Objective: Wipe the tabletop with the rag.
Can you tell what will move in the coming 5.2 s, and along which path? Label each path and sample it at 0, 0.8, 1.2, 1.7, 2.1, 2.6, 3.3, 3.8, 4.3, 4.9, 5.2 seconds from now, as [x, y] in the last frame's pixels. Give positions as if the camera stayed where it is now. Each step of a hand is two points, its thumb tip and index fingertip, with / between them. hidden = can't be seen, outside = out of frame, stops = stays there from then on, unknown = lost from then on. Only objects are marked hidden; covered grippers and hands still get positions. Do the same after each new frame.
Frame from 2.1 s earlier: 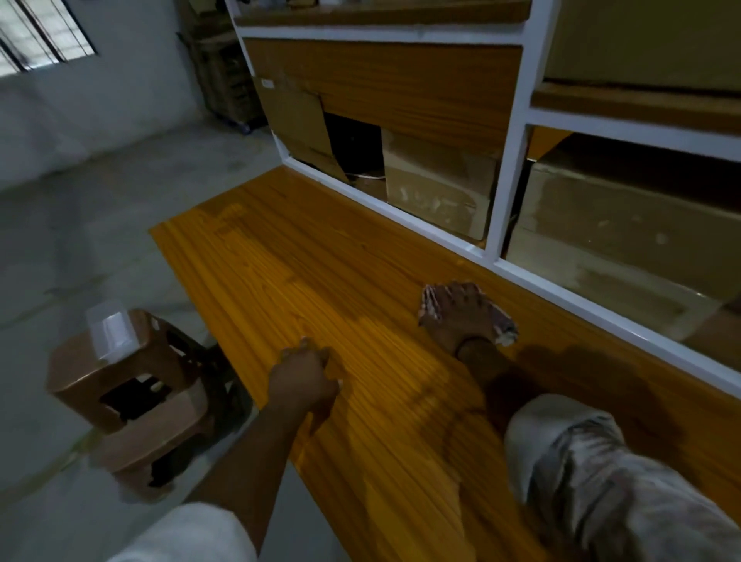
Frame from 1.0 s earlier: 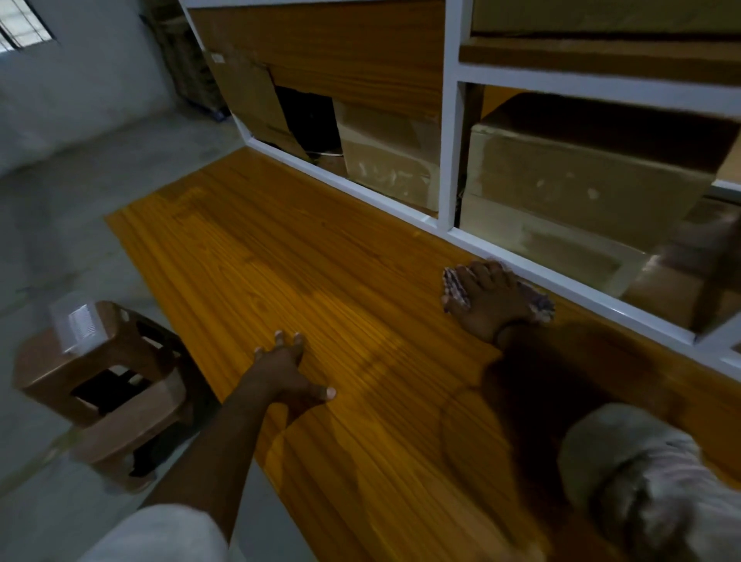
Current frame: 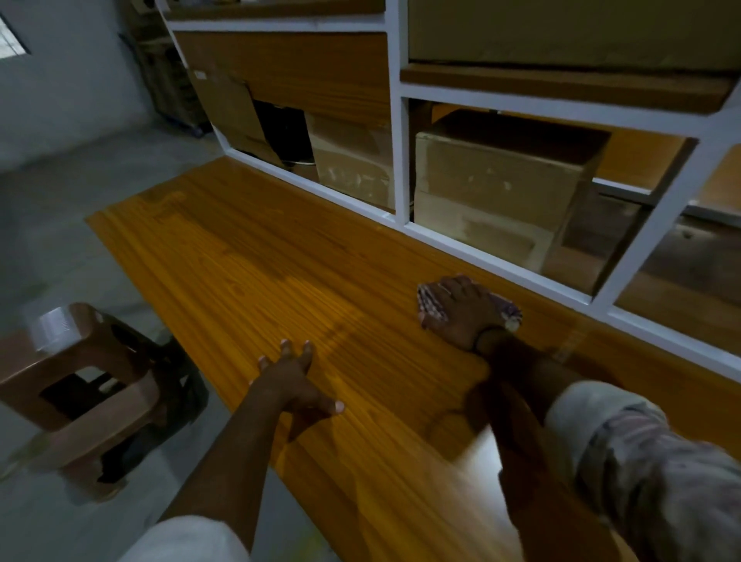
red and white checked rag: [467, 305] [474, 324] [535, 370] [552, 341] [572, 337] [566, 395] outside outside [733, 465] outside outside
left hand: [345, 406]/[306, 340] [343, 405]/[305, 337] [368, 416]/[356, 362] [439, 463]/[390, 370] [434, 463]/[390, 370] [432, 465]/[390, 370] [463, 499]/[463, 401] outside/[601, 472] outside/[606, 477] outside/[608, 478] outside/[605, 479]
right hand: [419, 313]/[430, 281] [426, 325]/[439, 306] [481, 366]/[491, 329] [501, 342]/[508, 306] [527, 340]/[534, 307] [504, 394]/[516, 356] outside/[597, 509] outside [655, 417]/[695, 391] outside [734, 509]/outside

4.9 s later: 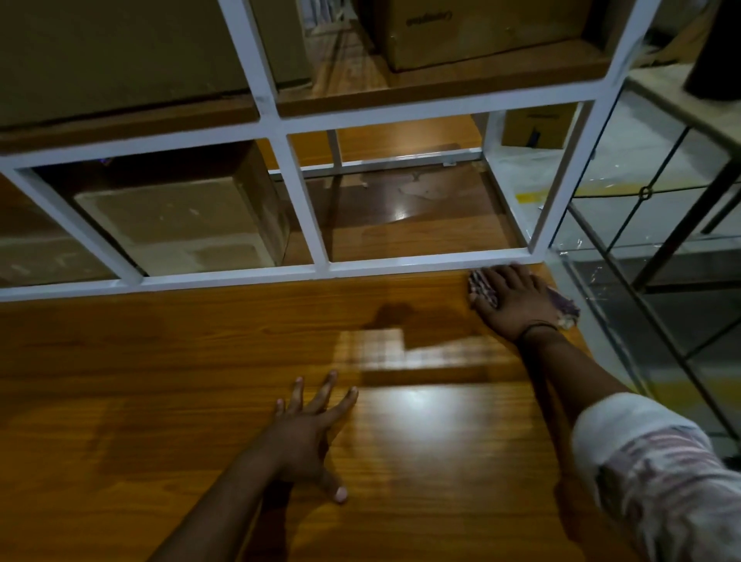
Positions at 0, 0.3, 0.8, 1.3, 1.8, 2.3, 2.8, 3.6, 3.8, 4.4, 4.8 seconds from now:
red and white checked rag: [521, 297] [457, 341] [509, 493] outside outside [263, 510] [215, 488] [152, 509] [189, 439] [42, 500] [157, 354]
left hand: [346, 496]/[355, 388] [345, 503]/[354, 390] [339, 503]/[349, 393] [321, 510]/[332, 408] outside/[188, 458] outside/[93, 472] outside/[94, 469] outside/[53, 477] outside outside outside
right hand: [472, 295]/[486, 272] [416, 354]/[418, 316] [460, 496]/[485, 435] outside/[355, 518] outside/[299, 502] [198, 560]/[226, 473] [170, 529]/[185, 468] outside/[104, 507] [116, 491]/[144, 426] outside [102, 373]/[132, 334]

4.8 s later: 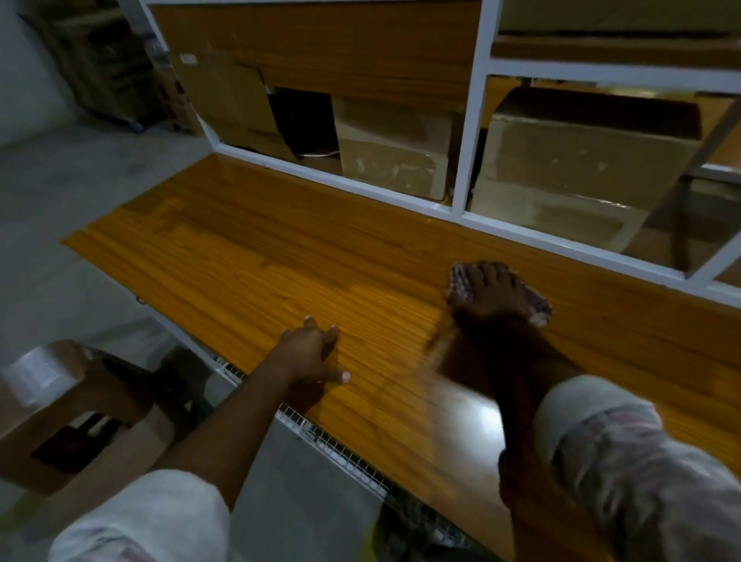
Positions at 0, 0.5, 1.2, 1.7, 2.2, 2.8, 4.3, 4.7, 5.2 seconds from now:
red and white checked rag: [497, 293] [428, 279] [410, 251] [357, 277] [272, 322] [232, 274] hidden [275, 189] [267, 198]
left hand: [349, 377]/[334, 323] [343, 364]/[330, 323] [267, 337]/[247, 306] [222, 320]/[202, 282] [199, 306]/[187, 282] [183, 292]/[168, 254] [166, 271]/[152, 243] stops
right hand: [452, 289]/[469, 263] [396, 299]/[394, 275] [360, 257]/[373, 240] [318, 291]/[332, 262] [233, 344]/[248, 309] [192, 301]/[205, 272] unknown

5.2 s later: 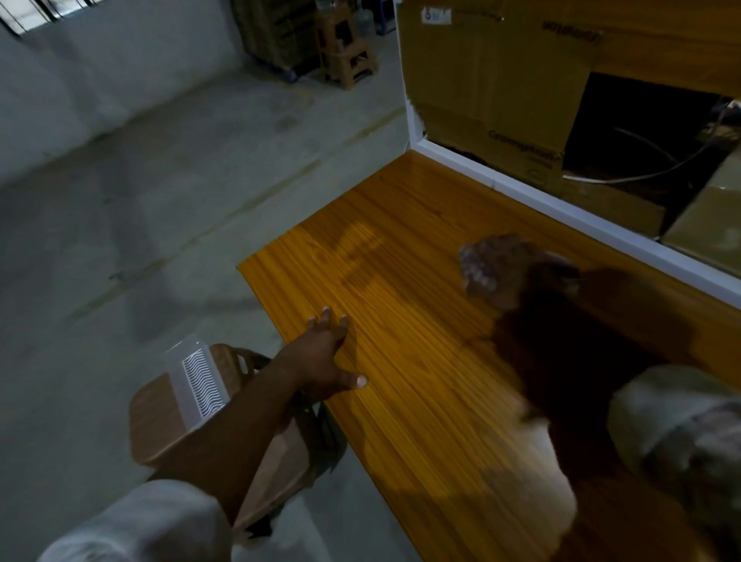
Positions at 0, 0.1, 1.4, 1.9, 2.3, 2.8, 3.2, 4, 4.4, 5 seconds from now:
red and white checked rag: [516, 267] [532, 244] [457, 211] [470, 240] [419, 225] [420, 177] [351, 196] [386, 351] [382, 401] [336, 325]
left hand: [365, 385]/[343, 312] [365, 384]/[344, 311] [350, 342]/[324, 280] [305, 299]/[285, 250] [303, 298]/[294, 247] [305, 304]/[298, 251] [304, 301]/[295, 248] [301, 301]/[291, 254] [299, 299]/[289, 259] [279, 290]/[274, 250]
right hand: [465, 280]/[472, 247] [477, 245]/[498, 220] [405, 223]/[426, 199] [408, 257]/[428, 233] [379, 236]/[387, 216] [377, 179]/[399, 160] [313, 212]/[326, 191] [343, 386]/[351, 335] [331, 435]/[340, 375] [291, 353]/[305, 307]

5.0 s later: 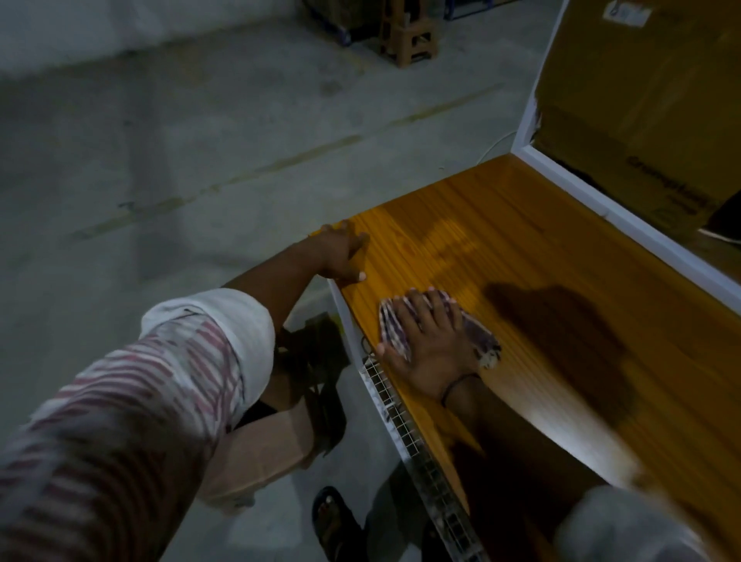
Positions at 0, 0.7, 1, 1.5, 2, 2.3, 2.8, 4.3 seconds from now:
red and white checked rag: [434, 330] [415, 243] [406, 213] [446, 215] [425, 285] [397, 307] [437, 247] [379, 246]
left hand: [363, 275]/[360, 230] [357, 271]/[350, 226] [356, 270]/[353, 227] [355, 271]/[352, 226] [352, 273]/[351, 227] [342, 269]/[350, 225] [338, 272]/[333, 245] [327, 256]/[332, 228]
right hand: [381, 350]/[398, 302] [369, 250]/[391, 220] [361, 218]/[380, 191] [398, 216]/[420, 195] [375, 295]/[399, 256] [348, 315]/[373, 277] [395, 236]/[422, 215] [336, 261]/[352, 229]

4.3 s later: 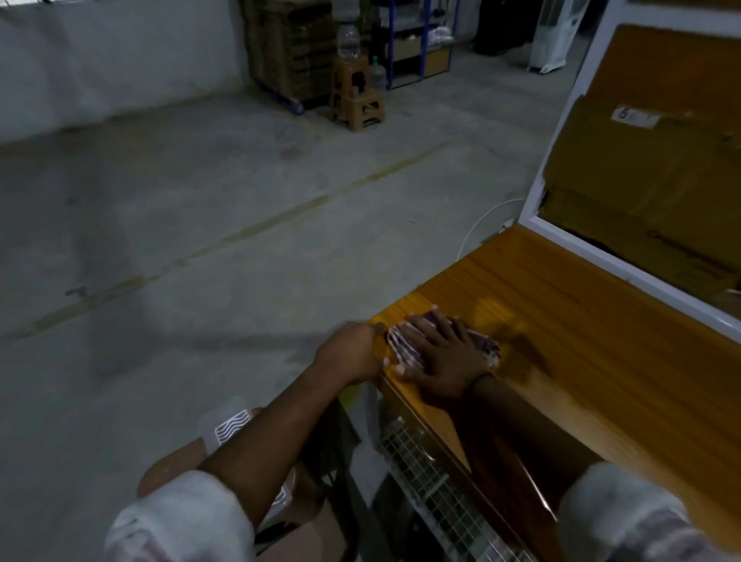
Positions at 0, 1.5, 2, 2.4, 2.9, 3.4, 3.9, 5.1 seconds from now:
red and white checked rag: [440, 343] [398, 323] [407, 377] [507, 475] [480, 462] [245, 436] [209, 464] [217, 477]
left hand: [387, 362]/[382, 327] [381, 325]/[383, 304] [400, 381]/[402, 363] [492, 463]/[513, 433] [423, 411]/[429, 390] [222, 425]/[228, 412] [200, 504]/[204, 500] [212, 468]/[219, 454]
right hand: [400, 367]/[401, 324] [406, 332]/[409, 311] [427, 381]/[411, 346] [533, 506]/[526, 448] [461, 479]/[495, 462] [265, 442]/[285, 424] [230, 474]/[246, 445] [243, 489]/[234, 452]

